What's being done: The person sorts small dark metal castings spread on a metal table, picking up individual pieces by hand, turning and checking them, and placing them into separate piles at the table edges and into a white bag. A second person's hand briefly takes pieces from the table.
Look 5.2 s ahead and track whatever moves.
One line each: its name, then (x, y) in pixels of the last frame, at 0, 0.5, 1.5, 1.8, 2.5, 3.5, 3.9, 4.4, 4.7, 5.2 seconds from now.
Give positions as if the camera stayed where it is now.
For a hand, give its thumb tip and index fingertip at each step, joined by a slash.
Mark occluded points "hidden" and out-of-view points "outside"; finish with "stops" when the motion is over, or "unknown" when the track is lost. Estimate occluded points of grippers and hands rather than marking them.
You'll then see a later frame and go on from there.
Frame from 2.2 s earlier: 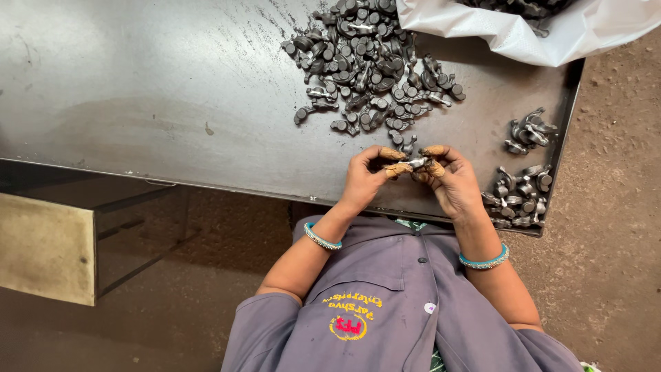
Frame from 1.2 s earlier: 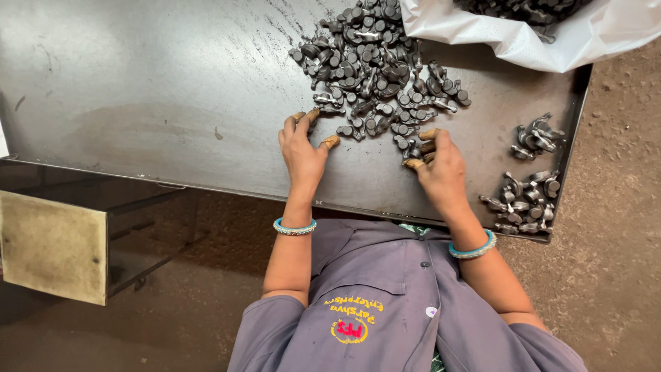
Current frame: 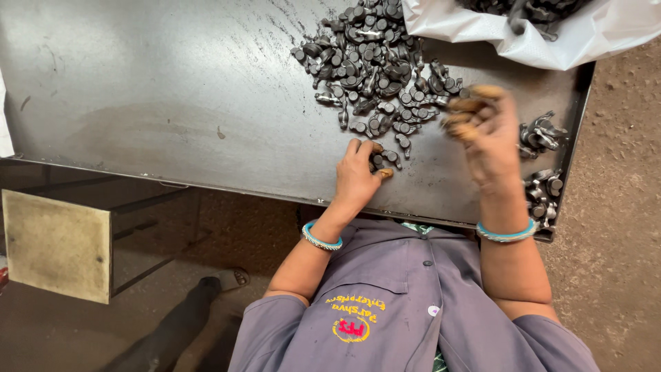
small dark metal casting: (386, 158) (412, 124) outside (454, 154) (454, 154) (454, 154) (454, 154) (454, 154) hidden hidden
small dark metal casting: (404, 144) (456, 126) outside hidden hidden hidden hidden hidden hidden hidden
left hand: (398, 167)/(384, 142) (420, 139)/(403, 101) outside unknown
right hand: (443, 118)/(459, 84) (459, 135)/(476, 108) unknown

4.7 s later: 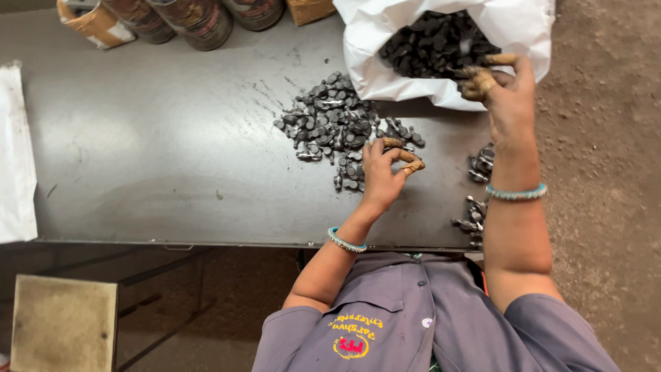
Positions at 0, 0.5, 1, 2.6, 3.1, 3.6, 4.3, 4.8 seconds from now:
heap of small dark metal castings: (337, 124) (337, 124) (337, 124) (337, 124) (337, 124) (337, 124) (339, 105) (307, 117)
small dark metal casting: hidden (390, 174) (400, 194) hidden hidden hidden hidden hidden
left hand: (415, 165)/(410, 157) (390, 175)/(386, 164) (393, 193)/(393, 181) (416, 164)/(413, 155) (420, 160)/(416, 151) (421, 171)/(416, 160) (342, 35)/outside (318, 106)/(348, 29)
right hand: (475, 76)/(486, 63) (398, 170)/(393, 155) (402, 184)/(402, 180) unknown

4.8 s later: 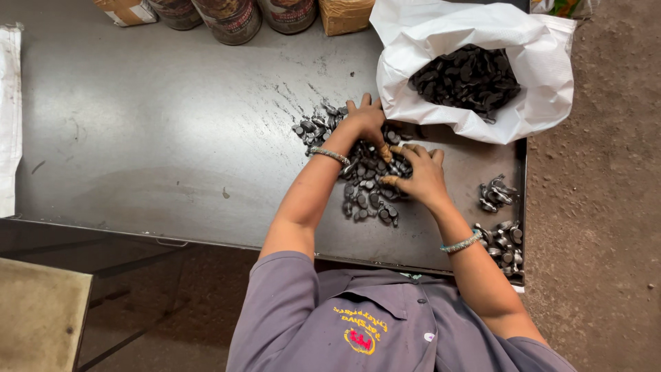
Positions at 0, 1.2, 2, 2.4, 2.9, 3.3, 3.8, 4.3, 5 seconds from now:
heap of small dark metal castings: (362, 160) (359, 172) (359, 172) (342, 193) (320, 190) stops
small dark metal casting: hidden hidden hidden hidden (396, 251) (393, 262) (380, 272) hidden hidden
white bag of castings: (472, 72) (472, 72) (472, 72) (451, 135) (426, 147) stops
left hand: (387, 164)/(403, 120) (427, 93)/(420, 62) (401, 165)/(424, 127) (413, 172)/(416, 149) (343, 272)/(327, 232) (338, 267)/(328, 228) (337, 256)/(331, 215) (336, 252)/(326, 219) (367, 252)/(370, 240)
right hand: (388, 183)/(394, 149) (429, 118)/(432, 90) (436, 220)/(431, 200) (419, 221)/(404, 197) (392, 261)/(401, 244) (399, 260)/(398, 250) (386, 271)/(383, 263) (383, 246)/(376, 232) (395, 242)/(394, 243)

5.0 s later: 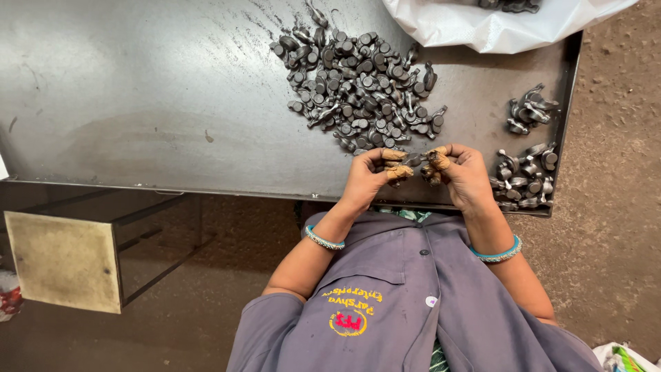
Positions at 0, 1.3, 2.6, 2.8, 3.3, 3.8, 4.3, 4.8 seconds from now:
small dark metal casting: hidden hidden hidden hidden (387, 173) (394, 166) (396, 156) (375, 162)
left hand: (404, 168)/(406, 154) (375, 184)/(375, 147) (363, 179)/(351, 164) (346, 175)/(334, 152) (352, 179)/(345, 159) (350, 178)/(345, 160) (351, 175)/(342, 155) (373, 168)/(371, 148)
right hand: (434, 155)/(432, 156) (411, 178)/(407, 162) (408, 164)/(412, 154) (391, 159)/(394, 139) (395, 185)/(395, 170) (401, 170)/(405, 151) (407, 163)/(404, 146) (389, 170)/(387, 144)

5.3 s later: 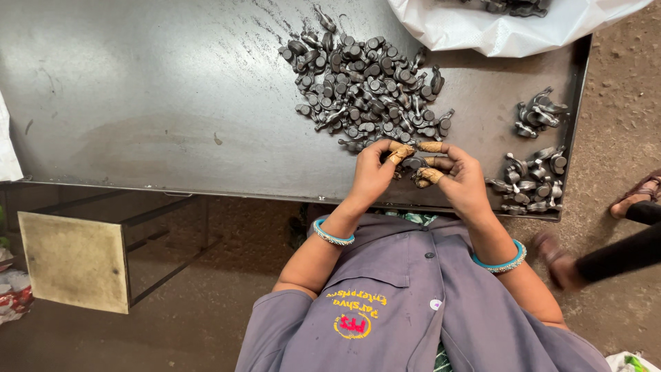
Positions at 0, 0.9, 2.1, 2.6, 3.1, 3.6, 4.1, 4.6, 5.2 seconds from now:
small dark metal casting: hidden (426, 149) (439, 144) (550, 69) (528, 61) stops
small dark metal casting: hidden hidden hidden hidden (381, 122) (400, 138) (445, 94) hidden hidden
left hand: (401, 151)/(406, 147) (382, 173)/(377, 136) (395, 147)/(381, 121) (385, 123)/(385, 97) (391, 125)/(385, 116) (387, 129)/(389, 130) (368, 125)/(361, 117) (376, 139)/(371, 108) (380, 146)/(375, 125)
right hand: (425, 172)/(422, 148) (421, 159)/(429, 141) (448, 147)/(446, 134) (547, 75)/(564, 66) (478, 101)/(486, 92) (412, 139)/(411, 126) (433, 104)/(444, 95) (403, 133)/(407, 124) (407, 134)/(411, 124)

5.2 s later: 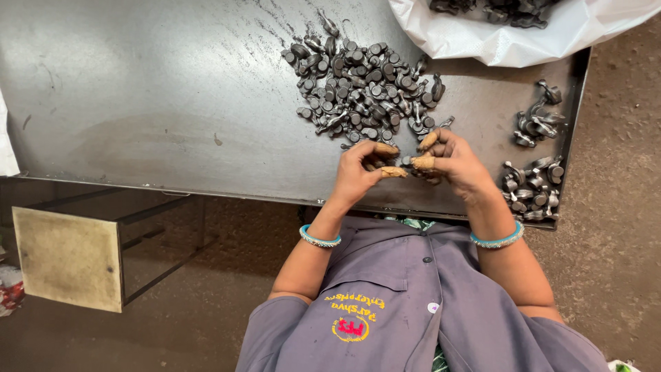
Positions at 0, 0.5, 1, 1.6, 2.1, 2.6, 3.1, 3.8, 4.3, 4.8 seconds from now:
small dark metal casting: hidden (397, 139) (422, 159) (424, 161) (440, 141) hidden hidden hidden hidden hidden
small dark metal casting: hidden hidden hidden hidden (413, 149) (417, 157) (444, 157) hidden hidden hidden
small dark metal casting: hidden hidden hidden hidden hidden hidden hidden (404, 141) (423, 142) (442, 152)
left hand: (398, 167)/(393, 146) (381, 178)/(372, 141) (390, 175)/(386, 144) (415, 168)/(420, 152) (397, 176)/(392, 153) (391, 177)/(383, 141) (403, 169)/(393, 140) (394, 157)/(382, 138) (379, 149)/(371, 124) (386, 155)/(377, 120)
right hand: (424, 155)/(427, 144) (395, 147)/(399, 129) (430, 167)/(438, 153) (448, 157)/(439, 150) (446, 142)/(455, 132) (418, 172)/(417, 151) (457, 154)/(445, 143) (432, 129)/(444, 107) (424, 146)/(429, 133) (450, 142)/(438, 138)

